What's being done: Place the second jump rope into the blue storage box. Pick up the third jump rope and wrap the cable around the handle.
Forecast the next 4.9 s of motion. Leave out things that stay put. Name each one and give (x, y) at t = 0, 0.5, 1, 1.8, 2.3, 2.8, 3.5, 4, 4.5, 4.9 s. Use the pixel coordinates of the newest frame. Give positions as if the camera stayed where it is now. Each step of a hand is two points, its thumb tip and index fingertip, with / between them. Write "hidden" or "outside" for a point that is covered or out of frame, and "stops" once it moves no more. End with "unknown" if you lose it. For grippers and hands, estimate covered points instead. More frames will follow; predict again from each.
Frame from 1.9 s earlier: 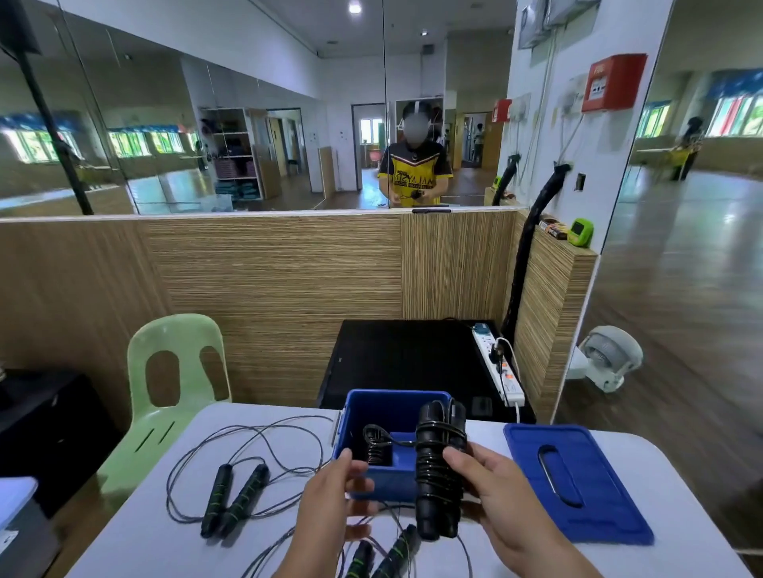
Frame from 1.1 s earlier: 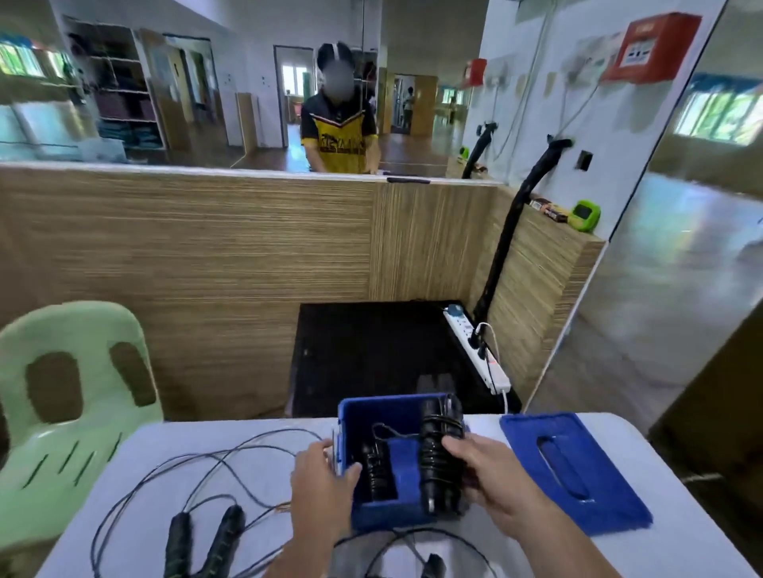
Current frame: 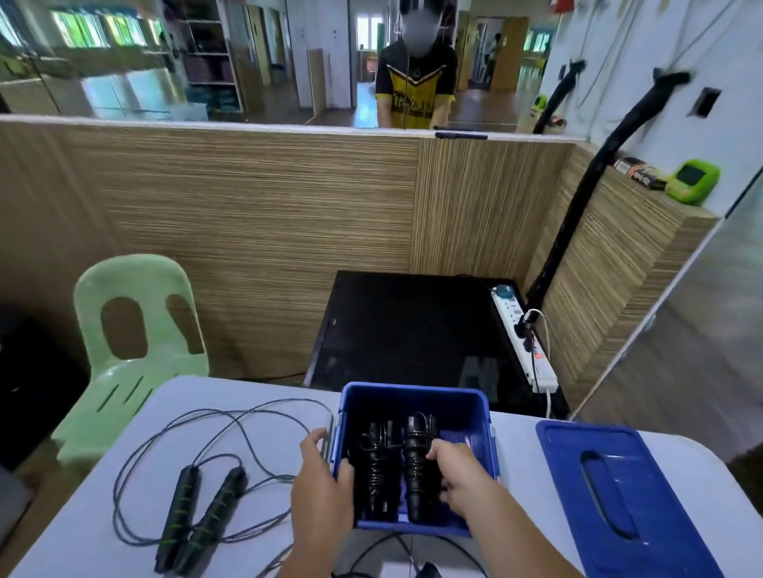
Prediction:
jump rope with green-striped black handles: (422, 572) (422, 572) (422, 572) (422, 572) (422, 572) (422, 572) (422, 572) outside outside outside
left hand: (340, 459)/(322, 434) (341, 463)/(323, 438) (340, 460)/(323, 435) (341, 458)/(323, 434) (344, 447)/(323, 428) (346, 450)/(327, 431) (342, 559)/(310, 527) outside outside outside
right hand: (430, 462)/(426, 457) (431, 465)/(429, 464) (408, 462)/(418, 467) (423, 452)/(429, 432) (489, 491)/(490, 466) (491, 489)/(489, 470) (463, 537)/(461, 501) outside outside outside

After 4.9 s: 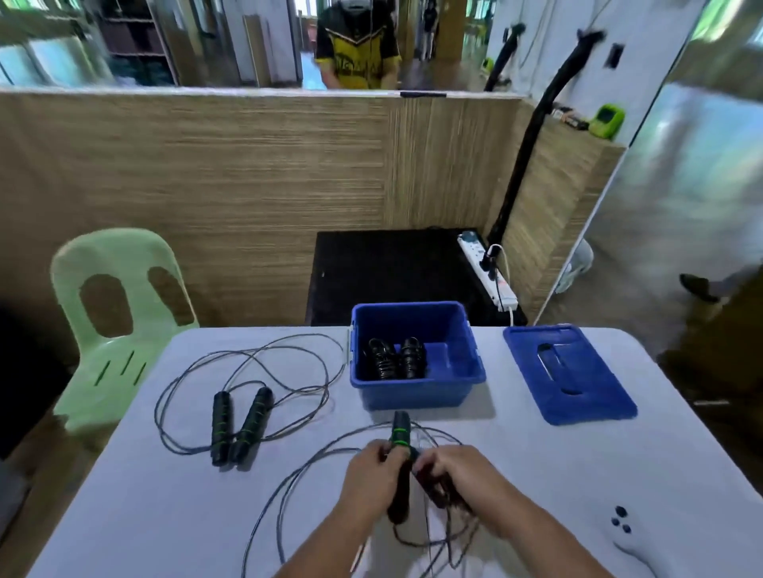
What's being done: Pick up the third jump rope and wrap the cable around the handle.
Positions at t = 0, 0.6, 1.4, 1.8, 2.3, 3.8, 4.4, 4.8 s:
jump rope with green-striped black handles: (414, 472) (498, 485) (632, 454) (639, 530) (596, 508) (636, 453) (696, 417) (693, 455)
left hand: (403, 449)/(401, 464) (421, 428)/(436, 437) (490, 386)/(475, 349) (521, 397)/(516, 351) (492, 383)/(501, 365) (453, 419)/(464, 444) (459, 386)/(464, 433) (477, 397)/(479, 447)
right hand: (439, 482)/(415, 478) (472, 482)/(450, 455) (530, 422)/(509, 370) (513, 457)/(435, 355) (486, 440)/(464, 347) (523, 412)/(500, 349) (529, 378)/(530, 356) (564, 351)/(530, 337)

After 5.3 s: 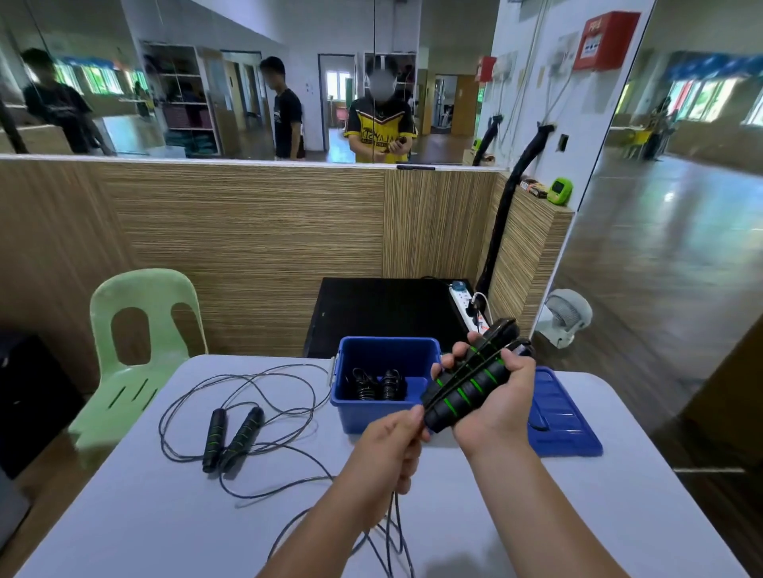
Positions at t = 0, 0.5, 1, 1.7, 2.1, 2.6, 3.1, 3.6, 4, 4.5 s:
jump rope with green-striped black handles: (475, 377) (477, 379) (466, 402) (462, 416) (469, 408) (487, 375) (467, 382) (449, 408) (446, 419) (455, 398)
left hand: (421, 407)/(424, 441) (432, 416)/(440, 446) (413, 410)/(404, 426) (432, 374)/(405, 395) (435, 374)/(423, 400) (441, 391)/(445, 411) (415, 422)/(419, 440) (399, 402)/(393, 404) (417, 388)/(398, 396) (417, 353)/(411, 374)
right hand: (491, 346)/(463, 333) (496, 338)/(476, 340) (484, 354)/(462, 360) (455, 377)/(449, 377) (468, 372)/(449, 377) (496, 339)/(478, 343) (491, 344)/(471, 348) (466, 361)/(444, 366) (450, 377)/(436, 383) (456, 364)/(434, 369)

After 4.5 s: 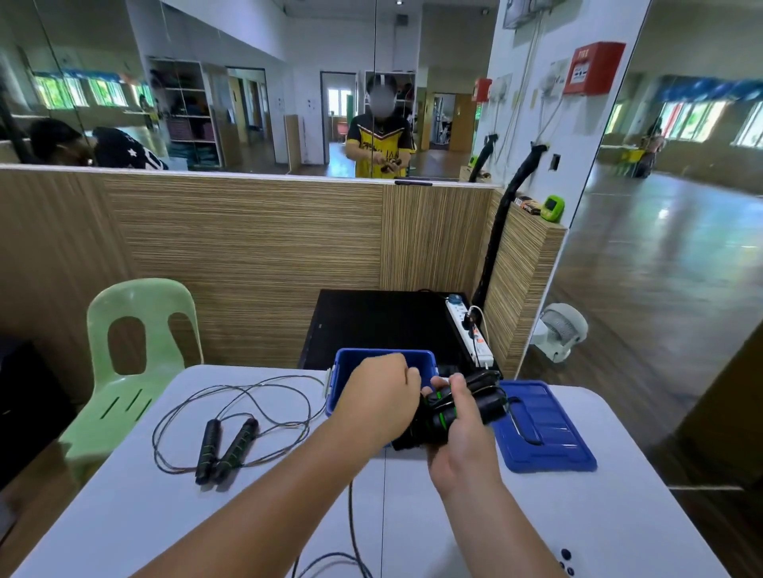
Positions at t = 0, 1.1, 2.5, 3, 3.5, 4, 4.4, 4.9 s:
jump rope with green-striped black handles: (448, 410) (455, 376) (433, 376) (428, 406) (412, 403) (396, 374) (404, 372) (419, 391)
left hand: (411, 365)/(405, 386) (434, 389)/(417, 332) (387, 332)/(393, 362) (386, 356)/(380, 383) (370, 357)/(374, 385) (351, 338)/(356, 367) (357, 338)/(360, 365) (373, 344)/(366, 373)
right hand: (449, 376)/(428, 381) (487, 346)/(462, 342) (408, 406)/(421, 442) (409, 356)/(437, 357) (413, 328)/(430, 349) (375, 416)/(370, 439) (385, 422)/(382, 448) (404, 348)/(410, 360)

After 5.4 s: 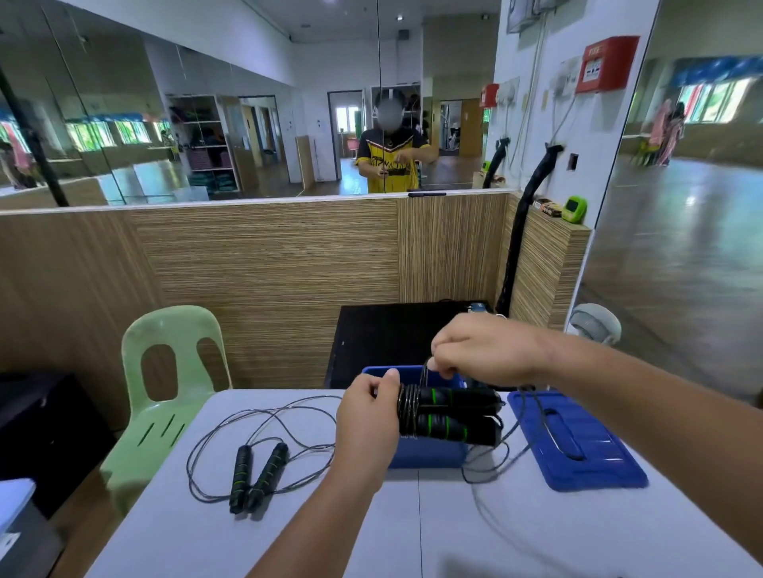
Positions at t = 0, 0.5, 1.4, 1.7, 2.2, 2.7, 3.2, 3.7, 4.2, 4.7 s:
jump rope with green-striped black handles: (438, 414) (427, 402) (452, 446) (438, 440) (411, 417) (424, 412) (434, 440) (428, 454) (409, 426) (435, 424)
left hand: (390, 367)/(391, 399) (375, 365)/(381, 396) (413, 390)/(408, 414) (396, 389)/(393, 418) (371, 381)/(374, 408) (376, 386)/(383, 408) (393, 405)/(390, 426) (392, 403)/(388, 428) (366, 397)/(370, 422) (384, 396)/(391, 416)
right hand: (430, 357)/(456, 380) (411, 451)/(412, 483) (452, 401)/(475, 401) (440, 382)/(465, 387) (417, 433)/(427, 448) (418, 460)/(418, 492) (462, 435)/(453, 438) (437, 395)/(452, 411) (420, 436)/(418, 453) (437, 475)/(455, 508)

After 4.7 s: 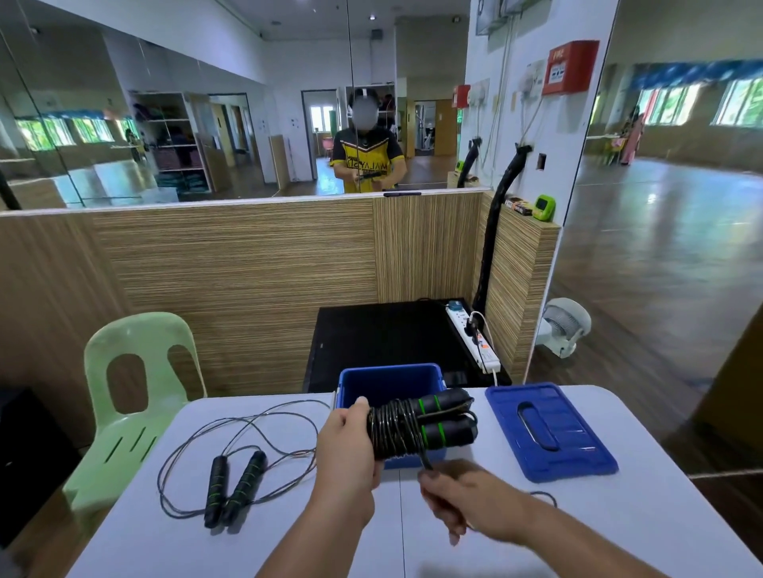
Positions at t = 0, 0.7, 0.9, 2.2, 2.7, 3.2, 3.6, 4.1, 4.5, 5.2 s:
jump rope with green-striped black handles: (412, 425) (413, 446) (405, 439) (410, 437) (400, 432) (414, 423) (435, 452) (432, 479) (435, 485) (418, 474)
left hand: (360, 400)/(368, 420) (366, 411)/(363, 440) (354, 409)/(361, 436) (422, 463)/(438, 418) (412, 455)/(429, 399) (425, 451)/(432, 389) (440, 490)/(469, 426) (436, 521)/(470, 462) (445, 533)/(476, 466) (428, 511)/(445, 450)
right hand: (415, 477)/(433, 509) (438, 389)/(440, 405) (419, 393)/(426, 407) (417, 386)/(431, 415) (420, 440)/(435, 470) (432, 467)/(414, 486) (446, 429)/(435, 478) (440, 424)/(422, 419) (447, 433)/(433, 437) (435, 439)/(432, 443)

